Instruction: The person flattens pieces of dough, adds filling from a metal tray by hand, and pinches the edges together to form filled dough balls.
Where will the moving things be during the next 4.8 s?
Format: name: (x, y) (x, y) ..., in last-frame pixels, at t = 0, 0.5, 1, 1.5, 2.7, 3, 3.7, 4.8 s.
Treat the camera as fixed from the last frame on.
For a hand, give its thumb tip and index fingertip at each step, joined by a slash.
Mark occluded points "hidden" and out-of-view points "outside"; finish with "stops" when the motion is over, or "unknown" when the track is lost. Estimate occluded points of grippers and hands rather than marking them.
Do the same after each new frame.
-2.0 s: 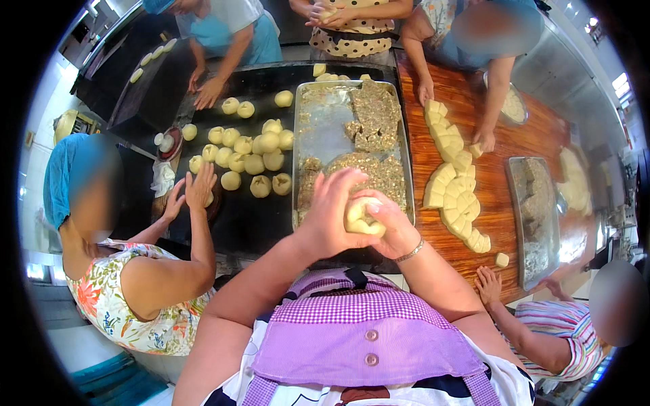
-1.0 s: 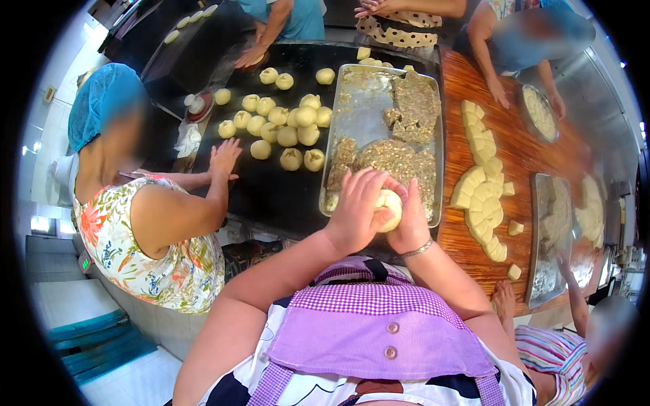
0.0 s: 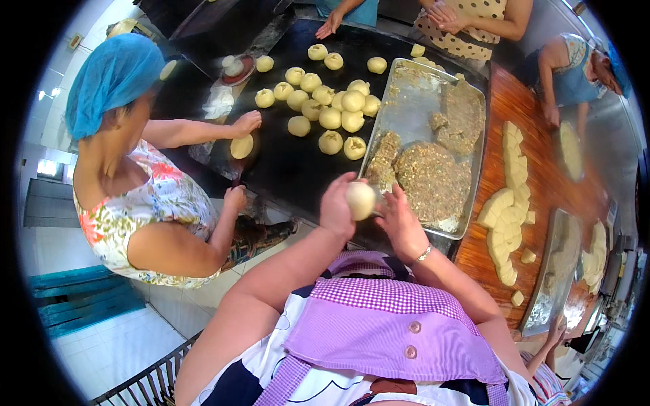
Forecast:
filled dough ball: (360, 199) (303, 148) (321, 152) (321, 152) (321, 152) (321, 152) (321, 152) hidden
piece of pale dough: (508, 277) (508, 277) (512, 278) (474, 287) (470, 279) (468, 276) (469, 274) (450, 244)
left hand: (344, 182)/(355, 175) (299, 153)/(294, 136) (339, 199)/(348, 183) (360, 213)/(368, 204) (381, 215)/(387, 215) (380, 228)/(385, 225) (374, 227)/(379, 223) (404, 216)/(405, 226)
right hand: (404, 193)/(394, 187) (462, 259)/(461, 257) (499, 290)/(517, 273) (462, 288)/(472, 288) (457, 253)/(476, 245) (445, 263)/(468, 255) (432, 276)/(454, 263) (436, 256)/(444, 248)

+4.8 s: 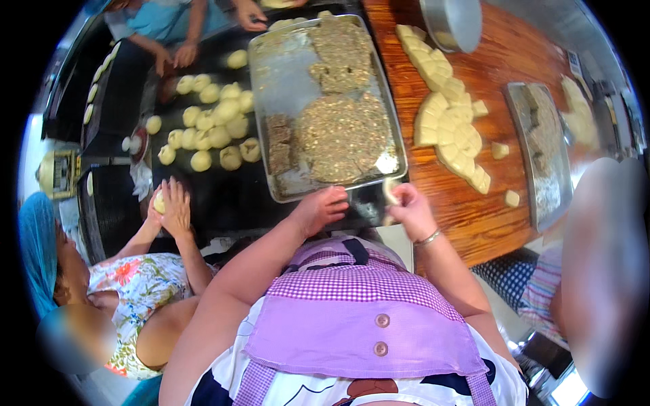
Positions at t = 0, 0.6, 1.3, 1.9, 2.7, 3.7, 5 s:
piece of pale dough: (390, 192) (270, 205) (251, 223) (256, 224) (286, 181) (336, 155) (331, 147)
lump of nut filling: hidden (275, 162) (291, 157) (294, 162) (279, 181) (334, 155) (329, 144)
left hand: (331, 185)/(343, 191) (247, 204)/(261, 190) (221, 211)/(250, 196) (230, 213)/(254, 204) (277, 162)/(296, 153) (317, 146)/(327, 134) (309, 138)/(321, 119)
right hand: (386, 209)/(392, 196) (278, 200)/(276, 192) (297, 174)/(307, 152) (305, 189)/(299, 157) (296, 185)/(272, 144) (355, 139)/(336, 135) (349, 135)/(339, 122)

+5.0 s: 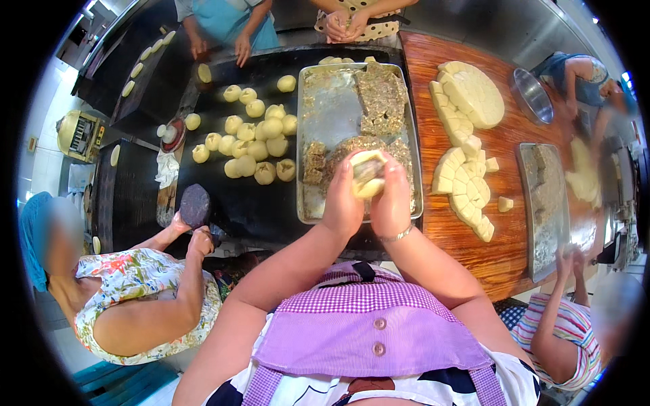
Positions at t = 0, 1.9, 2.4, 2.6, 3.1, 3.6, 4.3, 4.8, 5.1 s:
piece of pale dough: (368, 175) (365, 209) (360, 219) (358, 227) (348, 227) (341, 227) (316, 218) (232, 195) (250, 192)
lump of nut filling: (368, 171) (367, 200) hidden hidden hidden hidden hidden hidden hidden
left hand: (350, 162)/(362, 150) (375, 234)/(363, 166) (382, 240)/(380, 192) (364, 234)/(374, 203) (363, 238)/(364, 207) (356, 225)/(351, 203) (312, 200)/(325, 192) (224, 193)/(225, 188) (237, 189)/(230, 179)
right hand: (387, 166)/(378, 154) (372, 204)/(367, 175) (373, 195)/(349, 193) (382, 185)/(343, 201) (371, 194)/(334, 195) (365, 185)/(336, 183) (352, 185)/(324, 188) (417, 221)/(413, 223) (458, 251)/(469, 247)

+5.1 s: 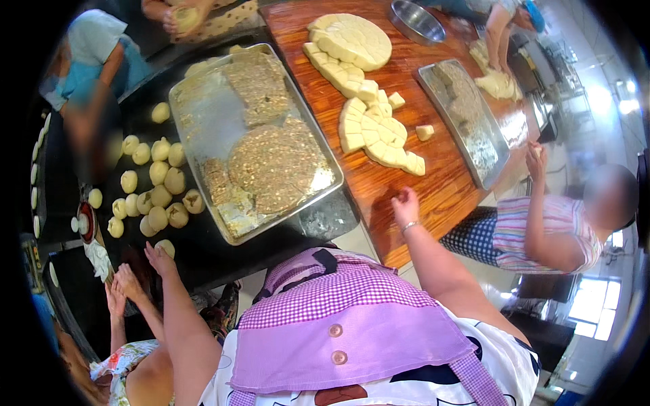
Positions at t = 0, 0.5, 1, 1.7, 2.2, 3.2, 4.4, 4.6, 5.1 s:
piece of pale dough: (417, 166) (413, 169) (394, 201) (399, 200) (396, 201) (390, 205) (216, 280) (213, 279) (216, 253)
left hand: (157, 246)/(148, 241) (232, 252)/(233, 242) (263, 237)/(267, 233) (260, 243)/(263, 237) (267, 245)/(269, 236) (273, 251)/(275, 240) (203, 270)/(229, 253) (204, 270)/(228, 253) (204, 248)/(221, 236)
right hand: (392, 198)/(401, 189) (406, 179)/(412, 165) (385, 213)/(394, 196) (362, 201)/(378, 178) unknown

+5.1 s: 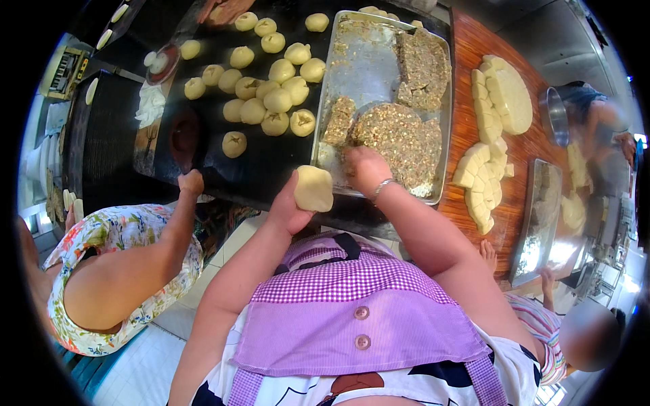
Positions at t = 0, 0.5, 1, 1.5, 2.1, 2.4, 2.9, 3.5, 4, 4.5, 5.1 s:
piece of pale dough: (314, 189) (376, 173) (400, 173) (409, 166) (434, 165) (433, 179) (441, 164) (447, 175) (438, 185) (438, 188) (439, 205)
lump of nut filling: (349, 160) (380, 175) (400, 177) (410, 171) (434, 168) (431, 183) (439, 164) (445, 173) (441, 180) (443, 182) (442, 202)
left hand: (293, 170)/(315, 171) (370, 152)/(385, 152) (395, 159)/(402, 157) (409, 156)/(410, 148) (432, 146)/(432, 135) (432, 166)/(436, 154) (434, 141)/(447, 137) (437, 144)/(452, 147) (433, 158)/(450, 153) (438, 204)/(453, 161) (436, 241)/(451, 173)
right hand: (352, 174)/(348, 155) (367, 197)/(396, 142) (422, 166)/(407, 153) (434, 159)/(419, 151) (457, 157)/(439, 145) (440, 170)/(437, 152) (461, 162)/(456, 146) (459, 168)/(457, 156) (448, 175)/(450, 166) (452, 178)/(442, 158) (452, 214)/(465, 179)

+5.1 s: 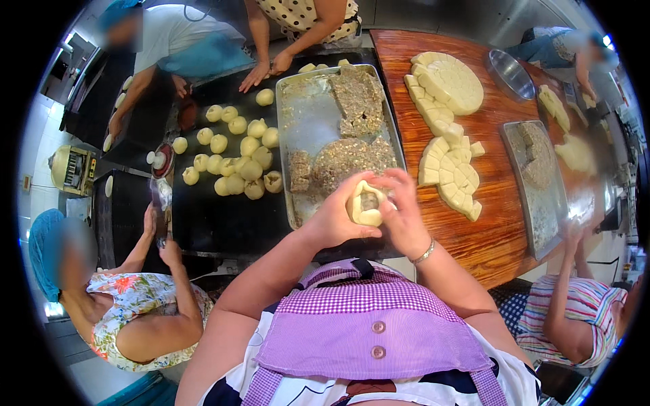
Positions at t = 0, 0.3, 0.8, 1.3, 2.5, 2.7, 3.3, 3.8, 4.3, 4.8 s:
piece of pale dough: (368, 204) (366, 214) (362, 216) (357, 218) (366, 208) (353, 218) (296, 230) (233, 141) hidden hidden
piece of pale dough: (474, 211) (474, 211) (474, 211) (474, 211) (474, 211) (474, 211) (474, 211) (474, 211) (468, 211) (456, 243)
left hand: (379, 237)/(373, 175) (387, 234)/(382, 193) (376, 238)/(362, 178) (374, 234)/(363, 188) (381, 231)/(373, 175) (367, 218)/(369, 198) (283, 216)/(291, 213) (226, 132)/(222, 131) (286, 200)/(283, 186) (312, 214)/(315, 203)
right hand: (377, 207)/(384, 173) (378, 194)/(358, 187) (369, 196)/(350, 193) (372, 193)/(348, 200) (389, 170)/(355, 171) (381, 178)/(352, 169) (396, 204)/(384, 210) (407, 214)/(399, 218) (460, 222)/(477, 202) (445, 244)/(461, 237)

